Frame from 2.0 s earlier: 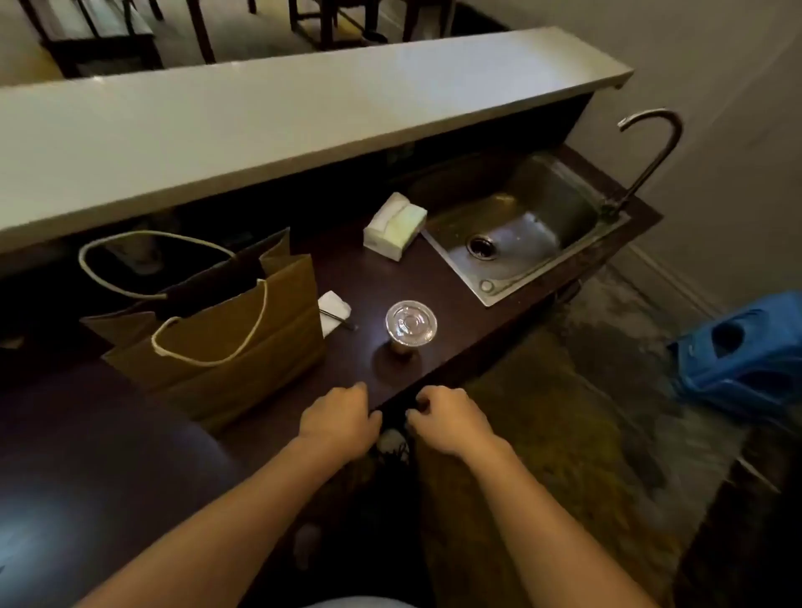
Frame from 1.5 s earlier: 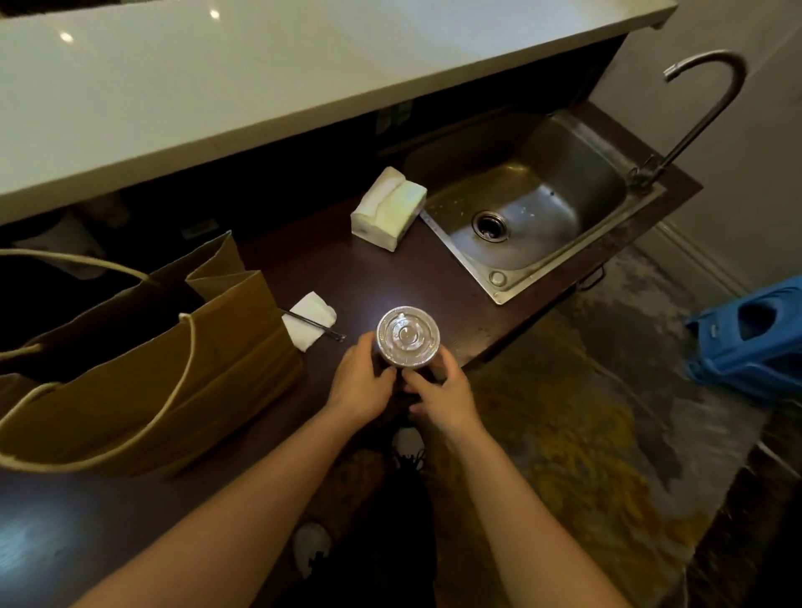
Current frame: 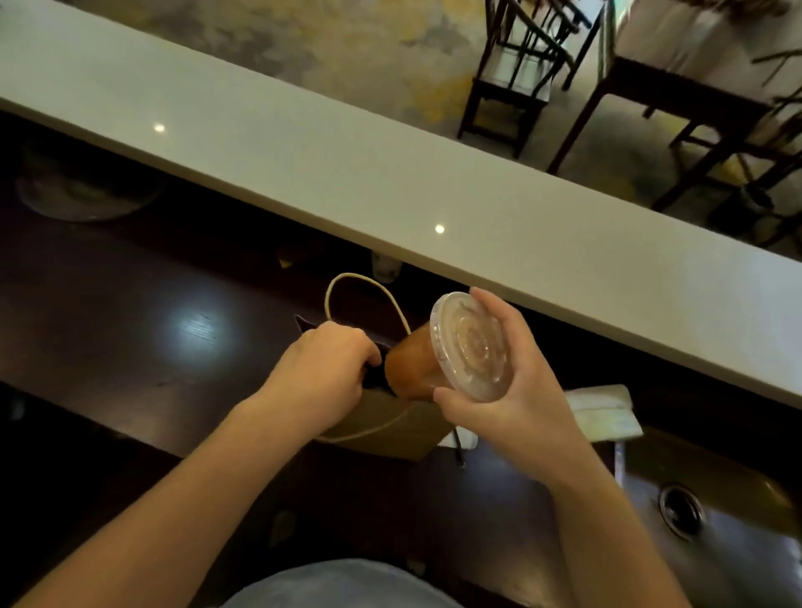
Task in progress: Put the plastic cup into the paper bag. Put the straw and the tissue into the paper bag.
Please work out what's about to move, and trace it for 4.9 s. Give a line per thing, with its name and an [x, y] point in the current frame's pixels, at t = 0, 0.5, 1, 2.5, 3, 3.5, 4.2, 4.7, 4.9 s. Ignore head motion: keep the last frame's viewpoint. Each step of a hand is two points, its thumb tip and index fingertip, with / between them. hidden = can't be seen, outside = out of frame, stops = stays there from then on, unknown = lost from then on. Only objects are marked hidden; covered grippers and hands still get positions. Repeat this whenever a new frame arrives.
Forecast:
lidded plastic cup with brown drink: [451, 352] [384, 367] hidden [385, 416] stops
brown paper bag with handles: [382, 414] [359, 368] [383, 360] [372, 389] [375, 376] stops
wrapped black straw: [457, 445] [457, 445] [457, 445] [457, 445] [457, 445] [457, 445] [437, 406] [493, 390] [543, 379]
white folded tissue: [460, 439] [460, 439] [460, 439] [460, 439] [460, 439] [460, 439] [459, 425] [521, 423] [539, 407]
left hand: [359, 369]/[393, 352] [355, 441]/[356, 334] [362, 450]/[371, 341] [353, 464]/[389, 346] [414, 362]/[425, 352] [538, 494]/[545, 497] [470, 449]/[458, 458] [497, 462]/[504, 464] [545, 463]/[554, 477]
right hand: [433, 402]/[465, 295] [365, 412]/[402, 339] [379, 404]/[392, 378] [486, 436]/[475, 417] [502, 438]/[498, 430] [511, 427]/[503, 420] [473, 422]/[471, 417] [519, 435]/[522, 423] [553, 418]/[530, 401]

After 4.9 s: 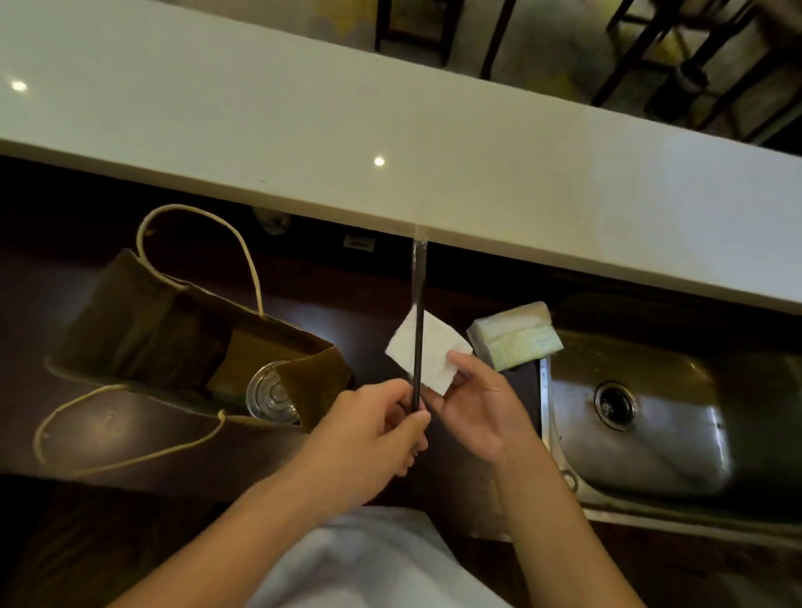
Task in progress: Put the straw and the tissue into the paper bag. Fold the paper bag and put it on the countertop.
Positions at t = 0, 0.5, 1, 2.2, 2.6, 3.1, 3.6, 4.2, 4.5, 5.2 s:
brown paper bag with handles: [200, 351] [200, 351] [200, 351] [200, 351] [200, 351] [201, 332] [222, 344] [238, 362] [246, 374] [248, 375]
wrapped black straw: [419, 320] [214, 234] [223, 314] hidden hidden hidden hidden hidden hidden hidden
white folded tissue: [429, 349] [239, 326] [226, 367] [260, 395] [231, 355] [234, 354] [234, 354] hidden hidden hidden
left hand: [426, 413]/[430, 429] [129, 360]/[176, 339] [135, 318]/[159, 318] [215, 351]/[244, 343] [122, 318]/[129, 269] [119, 329]/[138, 285] [108, 383]/[172, 299] [158, 381]/[158, 305] [162, 363]/[167, 354] [228, 353]/[236, 351]
right hand: [444, 358]/[427, 342] [284, 305]/[260, 282] [243, 353]/[252, 354] [280, 393]/[272, 383] [255, 350]/[254, 350] [245, 345]/[255, 332] [281, 486]/[314, 432] [300, 400]/[321, 343] [325, 391]/[309, 382] [265, 356]/[262, 356]

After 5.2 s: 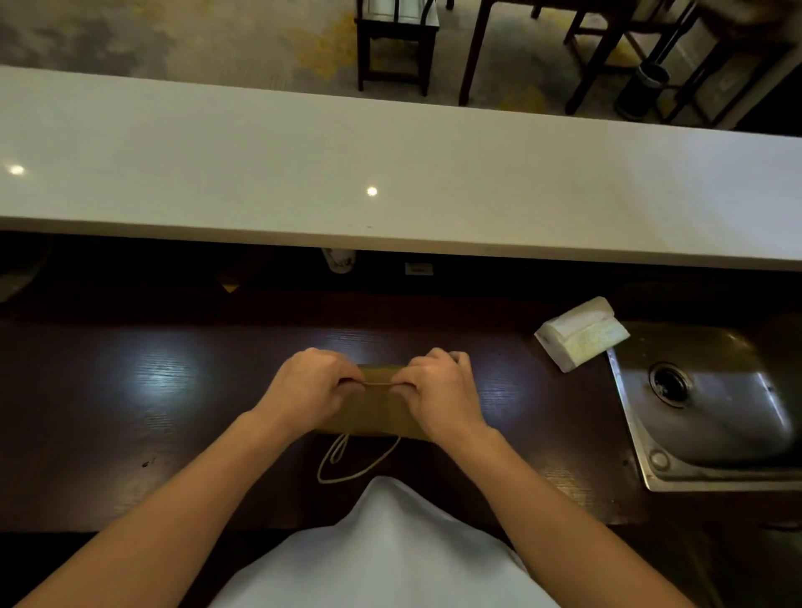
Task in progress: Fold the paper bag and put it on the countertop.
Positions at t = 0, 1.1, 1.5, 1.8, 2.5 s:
brown paper bag with handles: [378, 401] [386, 387] [467, 218] [499, 141] [502, 146]
left hand: [359, 384]/[365, 380] [346, 376]/[347, 351] [385, 167]/[397, 128] [452, 88]/[443, 62] outside
right hand: [394, 381]/[388, 382] [432, 377]/[440, 352] [596, 173]/[581, 168] [604, 71]/[596, 80] [607, 3]/outside

